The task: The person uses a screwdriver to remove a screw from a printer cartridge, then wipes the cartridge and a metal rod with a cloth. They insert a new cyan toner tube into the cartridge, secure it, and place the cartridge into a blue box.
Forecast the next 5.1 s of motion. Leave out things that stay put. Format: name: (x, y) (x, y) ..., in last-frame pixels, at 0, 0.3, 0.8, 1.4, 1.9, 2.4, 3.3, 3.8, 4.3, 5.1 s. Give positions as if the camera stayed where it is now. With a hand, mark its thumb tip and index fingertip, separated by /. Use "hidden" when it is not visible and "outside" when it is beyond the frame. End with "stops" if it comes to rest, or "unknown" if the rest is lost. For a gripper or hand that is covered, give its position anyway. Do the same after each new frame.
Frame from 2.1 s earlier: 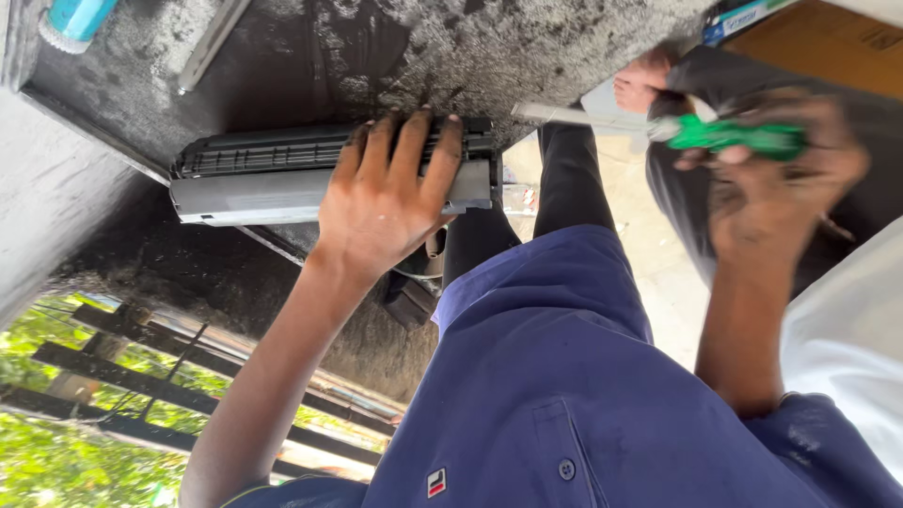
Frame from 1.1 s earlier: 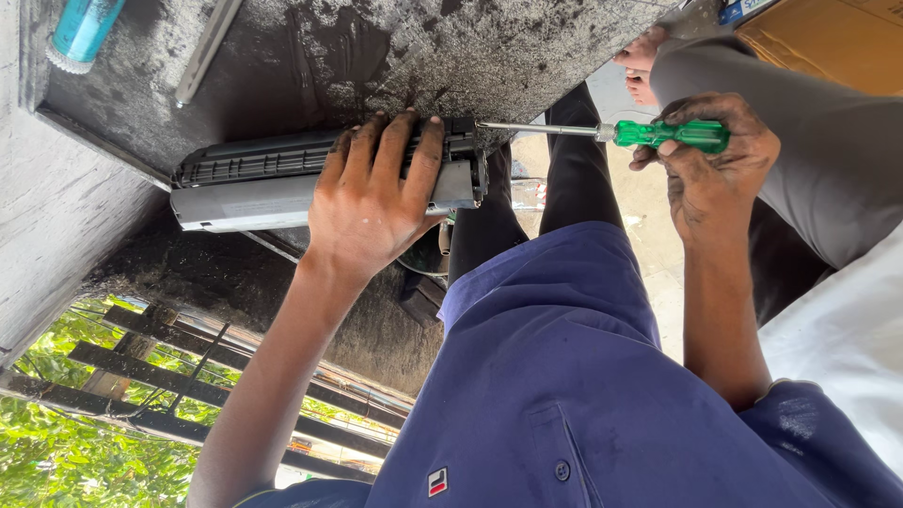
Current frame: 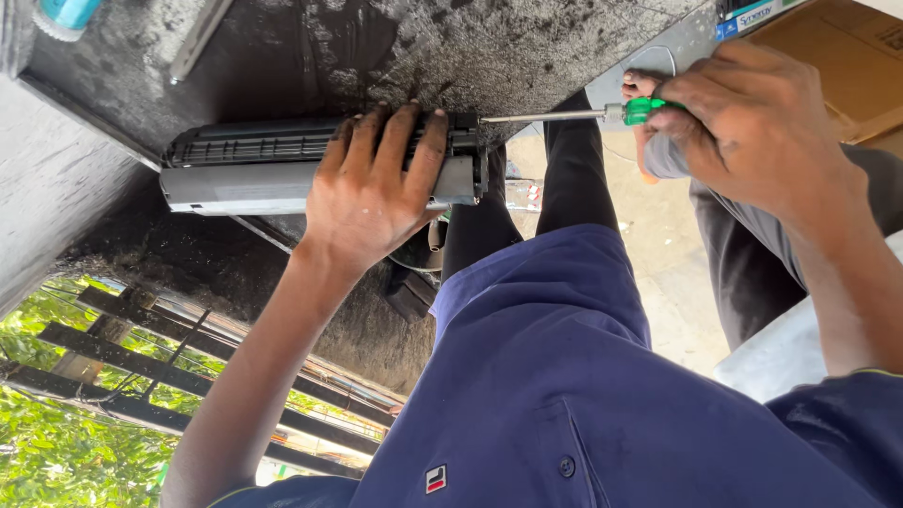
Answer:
black and grey printer cartridge: (322, 165) (318, 165) (320, 165) (320, 167) (320, 169) (319, 169) (318, 172) (322, 169) (320, 175) (314, 191)
green-handled screwdriver: (618, 113) (612, 121) (611, 103) (605, 116) (602, 129) (603, 132) (607, 121) (622, 105) hidden hidden
left hand: (448, 199)/(436, 111) (441, 201)/(434, 111) (454, 195)/(432, 109) (459, 186)/(429, 113) (465, 188)/(432, 116) (466, 179)/(430, 117) (456, 189)/(428, 117) (454, 179)/(434, 120) (450, 181)/(442, 155) (456, 207)/(421, 200)
right hand: (661, 121)/(664, 94) (640, 145)/(660, 104) (632, 132)/(639, 78) (631, 129)/(638, 94) (627, 140)/(634, 121) (618, 144)/(628, 144) (645, 129)/(664, 98) (650, 127)/(647, 89) (666, 43)/outside (459, 220)/(489, 149)

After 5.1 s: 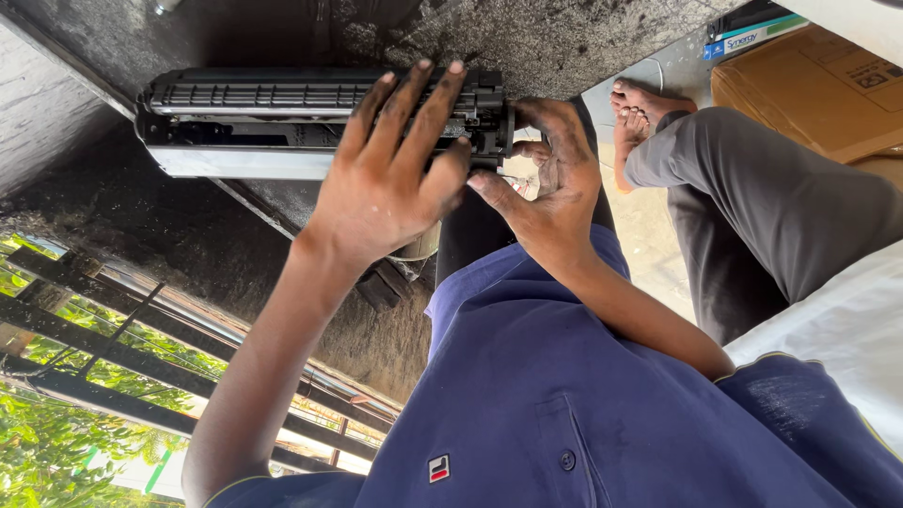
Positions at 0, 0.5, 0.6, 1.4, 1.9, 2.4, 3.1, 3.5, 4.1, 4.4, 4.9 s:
black and grey printer cartridge: (325, 124) (328, 130) (329, 130) (337, 136) (338, 140) (388, 137) (395, 194) (443, 145) (434, 104) (441, 95) (445, 96)
left hand: (473, 165)/(443, 150) (485, 129)/(508, 96) (480, 133)/(507, 104) (457, 111)/(481, 107) (480, 152)/(496, 54) (415, 201)/(381, 78) (253, 233)/(195, 137) (305, 190)/(232, 111) (281, 169)/(221, 115) (260, 190)/(240, 140) (275, 167)/(275, 146)
right hand: (475, 179)/(516, 107) (474, 174)/(510, 112) (474, 172)/(509, 111) (472, 169)/(504, 112) (474, 170)/(505, 109) (495, 238)/(509, 197) (541, 315)/(496, 187) (595, 189)/(587, 95) (591, 45)/(611, 29) (583, 55)/outside (587, 55)/outside

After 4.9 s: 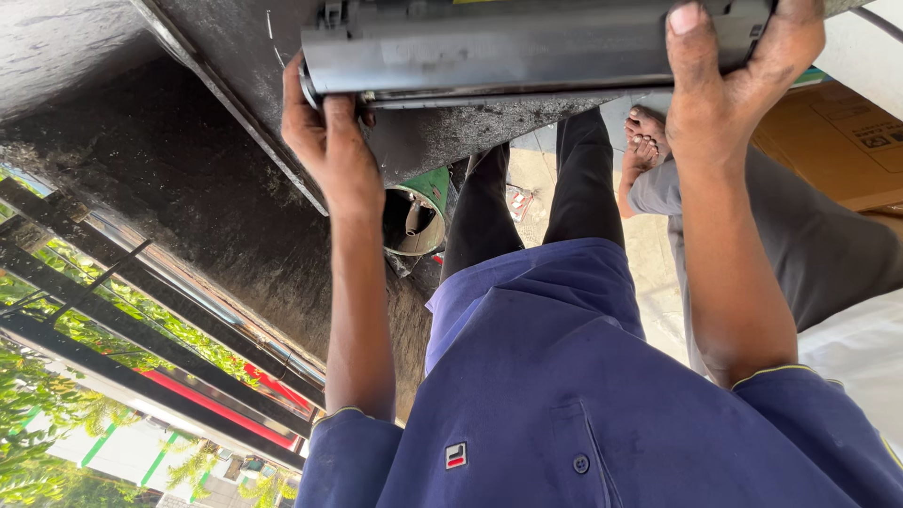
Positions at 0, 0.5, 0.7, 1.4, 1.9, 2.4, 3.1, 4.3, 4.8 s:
black and grey printer cartridge: (529, 47) (527, 49) (529, 48) (531, 46) (529, 48) (526, 55) (521, 58) (521, 46) (497, 50)
left hand: (337, 88)/(336, 71) (336, 96)/(337, 78) (342, 102)/(332, 72) (337, 89)/(336, 78) (337, 96)/(334, 82) (337, 106)/(325, 81) (334, 96)/(323, 84) (351, 153)/(319, 93) outside
right hand: (674, 27)/outside (674, 9)/outside (675, 10)/outside (686, 23)/outside (680, 23)/outside (681, 19)/outside (681, 12)/outside (682, 37)/outside (776, 158)/(840, 91)

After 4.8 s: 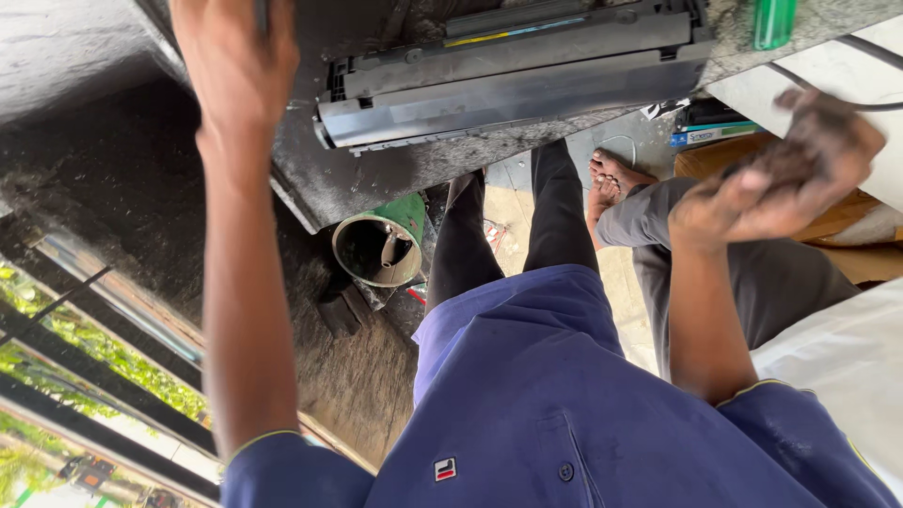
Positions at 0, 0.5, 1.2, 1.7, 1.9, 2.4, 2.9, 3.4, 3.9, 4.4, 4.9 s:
long grey metal rod: hidden hidden (129, 279) (346, 299) (358, 289) (352, 278) (351, 266) (346, 251) (351, 238) (362, 222) (360, 238)
left hand: outside outside (200, 302)/(221, 307) (352, 322)/(366, 335) (361, 314)/(374, 328) (357, 304)/(368, 317) (353, 295)/(363, 307) (345, 283)/(354, 298) (347, 268)/(355, 286) (354, 258)/(359, 275) (361, 262)/(364, 282)
right hand: (743, 175)/(797, 116) (687, 181)/(701, 179) (861, 206)/(836, 201) outside/(881, 198) outside/(877, 204) outside/(879, 209) (899, 241)/(856, 215) (901, 273)/(870, 242) (817, 277)/(803, 263) (804, 275)/(790, 263) (784, 250)/(766, 236)

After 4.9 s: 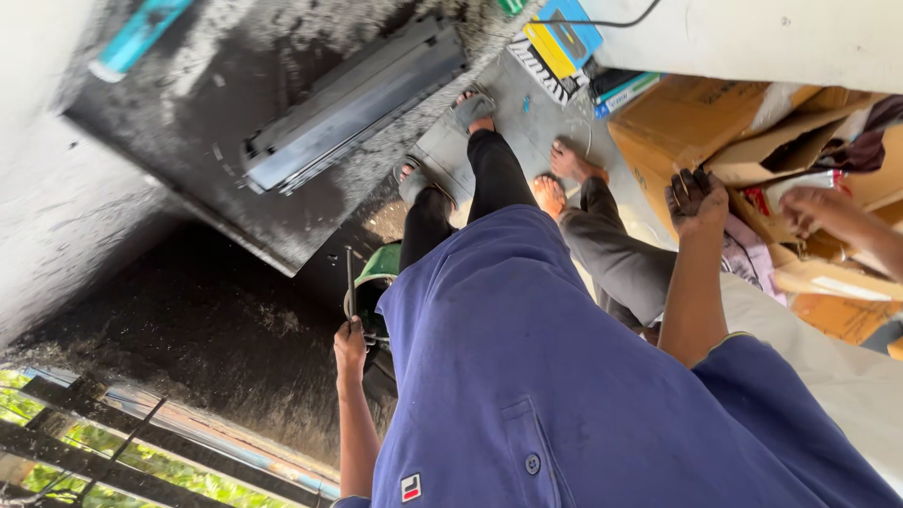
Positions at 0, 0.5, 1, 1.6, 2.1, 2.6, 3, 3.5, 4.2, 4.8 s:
long grey metal rod: (350, 288) (239, 319) (151, 249) (220, 204) (335, 248) (395, 276) (392, 284) (370, 355) (361, 304) (355, 340)
maroon cloth: hidden hidden (784, 148) (585, 38) (356, 370) (329, 393) (317, 394) (462, 138) (277, 430) (389, 144)
left hand: (356, 308)/(365, 326) (274, 345)/(300, 341) (269, 304)/(294, 294) (293, 280)/(321, 285) (337, 344)/(334, 322) (368, 375)/(393, 365) (367, 390)/(375, 401) (358, 444)/(356, 451) (350, 395)/(341, 399) (343, 418)/(331, 430)
right hand: (718, 162)/(698, 157) (771, 120)/(746, 125) (743, 99)/(717, 99) (594, 12)/outside (391, 338)/(355, 339) (355, 344)/(387, 334) (323, 322)/(390, 318) (450, 22)/(441, 48) (345, 385)/(307, 395) (421, 128)/(399, 108)

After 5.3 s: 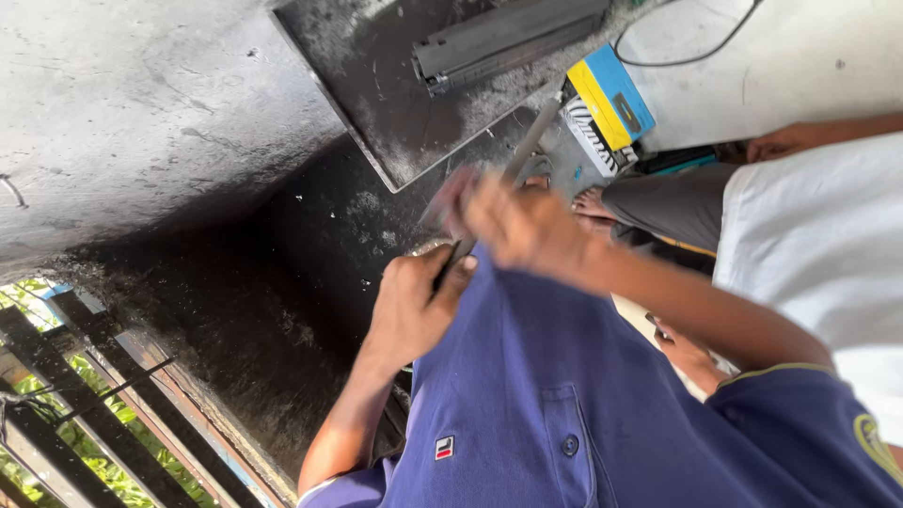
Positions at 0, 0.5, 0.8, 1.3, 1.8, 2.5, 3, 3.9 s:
long grey metal rod: (505, 183) (490, 189) (502, 236) (528, 113) (580, 144) (595, 140) (568, 121) (628, 122)
maroon cloth: (463, 202) (443, 219) (569, 97) (475, 201) (534, 163) (561, 151) (511, 195) (592, 140)
left hand: (465, 267)/(448, 285) (459, 259)/(450, 276) (468, 309)/(447, 334) (516, 246)/(499, 219) (529, 260)/(523, 267) (544, 252)/(534, 263) (533, 236)/(534, 270) (526, 259)/(525, 289)
right hand: (484, 209)/(478, 187) (495, 276)/(453, 228) (559, 98)/(564, 95) (501, 196)/(495, 176) (551, 129)/(528, 138) (552, 146)/(533, 152) (529, 150)/(524, 158) (561, 114)/(543, 108)

